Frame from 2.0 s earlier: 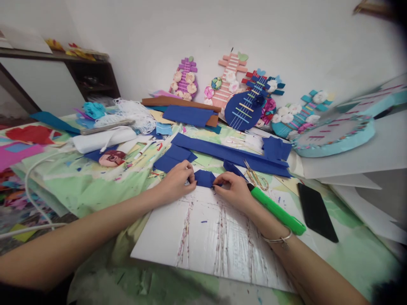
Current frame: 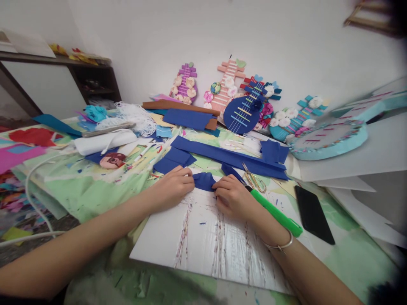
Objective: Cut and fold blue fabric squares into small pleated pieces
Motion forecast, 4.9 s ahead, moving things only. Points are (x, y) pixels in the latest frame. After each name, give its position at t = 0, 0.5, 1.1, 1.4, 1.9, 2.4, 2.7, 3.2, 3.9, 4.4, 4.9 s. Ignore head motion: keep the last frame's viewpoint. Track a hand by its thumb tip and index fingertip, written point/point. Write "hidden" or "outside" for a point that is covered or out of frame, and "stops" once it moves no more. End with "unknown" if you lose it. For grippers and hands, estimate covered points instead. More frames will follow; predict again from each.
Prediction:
left hand: (192, 187)/(193, 194) (192, 188)/(194, 194) (188, 186)/(194, 191) (186, 184)/(188, 193) (194, 204)/(209, 185) (193, 182)/(198, 184) (197, 184)/(200, 184) (194, 186)/(198, 186) (193, 186)/(192, 188) stops
right hand: (219, 197)/(217, 203) (215, 196)/(210, 198) (216, 194)/(215, 200) (216, 194)/(216, 200) (215, 189)/(208, 176) (212, 192)/(209, 188) (210, 192)/(208, 186) (215, 188)/(210, 191) (216, 191)/(214, 191) stops

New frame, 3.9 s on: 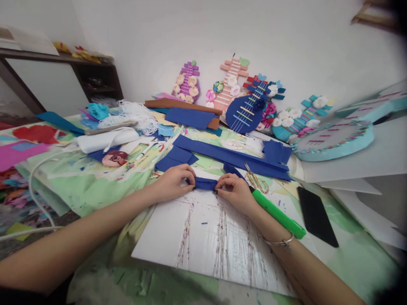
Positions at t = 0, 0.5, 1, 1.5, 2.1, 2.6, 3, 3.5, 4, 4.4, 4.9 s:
left hand: (195, 185)/(194, 187) (195, 183)/(193, 186) (194, 183)/(192, 186) (194, 184)/(197, 182) (196, 188)/(198, 192) (196, 191)/(203, 192) (195, 191)/(196, 194) (189, 192)/(199, 187) (189, 191)/(197, 190) (196, 180)/(197, 171) (204, 183)/(205, 179)
right hand: (218, 190)/(216, 190) (217, 188)/(217, 191) (217, 189)/(217, 192) (217, 188)/(217, 192) (216, 188)/(211, 186) (212, 192)/(204, 192) (219, 196)/(214, 201) (223, 196)/(218, 198) (219, 194)/(219, 201) (217, 184)/(217, 179) (218, 186)/(216, 175)

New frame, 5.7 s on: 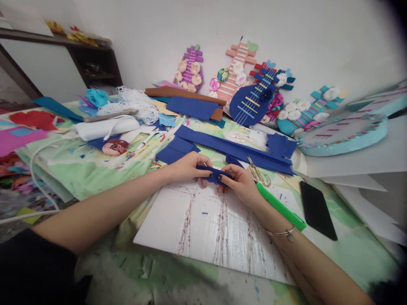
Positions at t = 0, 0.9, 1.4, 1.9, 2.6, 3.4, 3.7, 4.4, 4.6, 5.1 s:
blue fabric piece: (214, 175) (218, 168) (218, 170) (215, 168) (216, 169) (214, 167) (214, 165) (215, 166) (213, 165) (218, 177)
left hand: (215, 174)/(213, 176) (209, 167)/(213, 165) (213, 168)/(213, 163) (212, 167)/(213, 161) (212, 167)/(212, 163) (212, 162)/(209, 147) (212, 159)/(202, 153) (214, 161)/(211, 153) (214, 164)/(210, 152) (219, 180)/(218, 156)
right hand: (218, 176)/(220, 176) (230, 176)/(227, 172) (230, 172)/(223, 173) (224, 176)/(221, 166) (225, 174)/(222, 167) (219, 179)/(219, 173) (220, 178)/(222, 171) (220, 178)/(216, 172) (218, 181)/(213, 173) (220, 175)/(224, 162)

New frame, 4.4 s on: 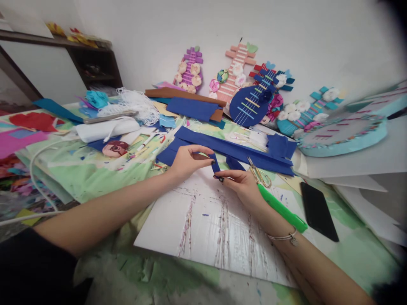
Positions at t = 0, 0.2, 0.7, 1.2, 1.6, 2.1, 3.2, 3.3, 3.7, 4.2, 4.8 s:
blue fabric piece: (216, 167) (214, 166) (219, 179) (221, 179) (225, 170) (223, 169) (220, 173) (220, 174) (218, 173) (220, 170) (221, 169)
left hand: (214, 162)/(212, 154) (214, 165)/(211, 154) (220, 182)/(218, 157) (219, 181)/(222, 172) (215, 173)/(225, 176) (212, 172)/(226, 175) (211, 173)/(217, 169) (211, 174)/(217, 170) (218, 177)/(218, 169) (213, 169)/(216, 166) (214, 170)/(213, 164)
right hand: (221, 180)/(216, 174) (219, 182)/(213, 174) (221, 177)/(225, 163) (226, 173)/(228, 162) (232, 169)/(233, 161) (235, 167)/(237, 162) (229, 171)/(230, 162) (225, 175)/(226, 165) (225, 175)/(224, 172) (229, 172)/(228, 168) (233, 171)/(231, 169)

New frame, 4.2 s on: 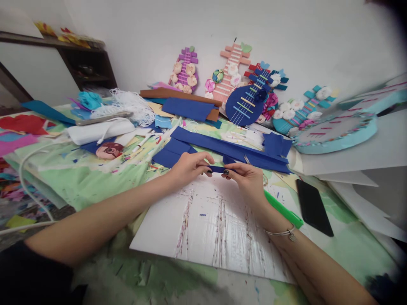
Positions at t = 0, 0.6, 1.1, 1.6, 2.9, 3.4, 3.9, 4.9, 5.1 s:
blue fabric piece: (216, 169) (218, 168) (215, 171) (239, 153) (226, 164) stops
blue fabric piece: hidden hidden hidden hidden hidden hidden hidden (206, 168) (213, 175)
stack of blue fabric squares: (172, 152) (172, 152) (172, 152) (172, 152) (172, 152) (172, 152) (179, 148) (193, 172) (183, 161)
left hand: (209, 169)/(212, 166) (211, 170)/(209, 163) (211, 172)/(214, 171) (202, 159)/(204, 158) unknown
right hand: (226, 171)/(225, 167) (229, 170)/(227, 169) (227, 174)/(223, 172) (251, 160)/(252, 159) (235, 171)/(230, 167) (232, 170)/(230, 165) (231, 169)/(229, 164) (220, 175)/(220, 177) (220, 176)/(221, 164)

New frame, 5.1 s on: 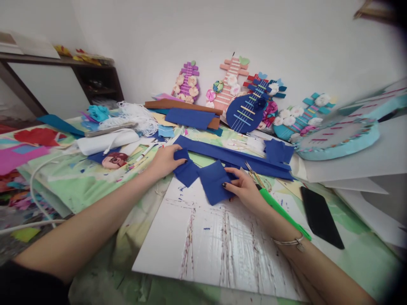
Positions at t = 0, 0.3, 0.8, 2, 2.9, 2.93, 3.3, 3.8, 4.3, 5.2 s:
left hand: (186, 160)/(184, 151) (199, 182)/(207, 168) (201, 186)/(208, 191) (203, 192)/(203, 195) (204, 193)/(205, 196) (204, 193)/(205, 196) (204, 194)/(205, 196) (203, 194)/(205, 197) (202, 194)/(205, 197) (203, 195)/(209, 199)
right hand: (222, 184)/(222, 172) (223, 183)/(224, 170) (230, 194)/(219, 188) (220, 194)/(216, 196) (218, 198)/(214, 197) (218, 198)/(214, 197) (217, 198)/(214, 197) (217, 198)/(214, 197) (216, 199)/(217, 199) (216, 199)/(214, 197)

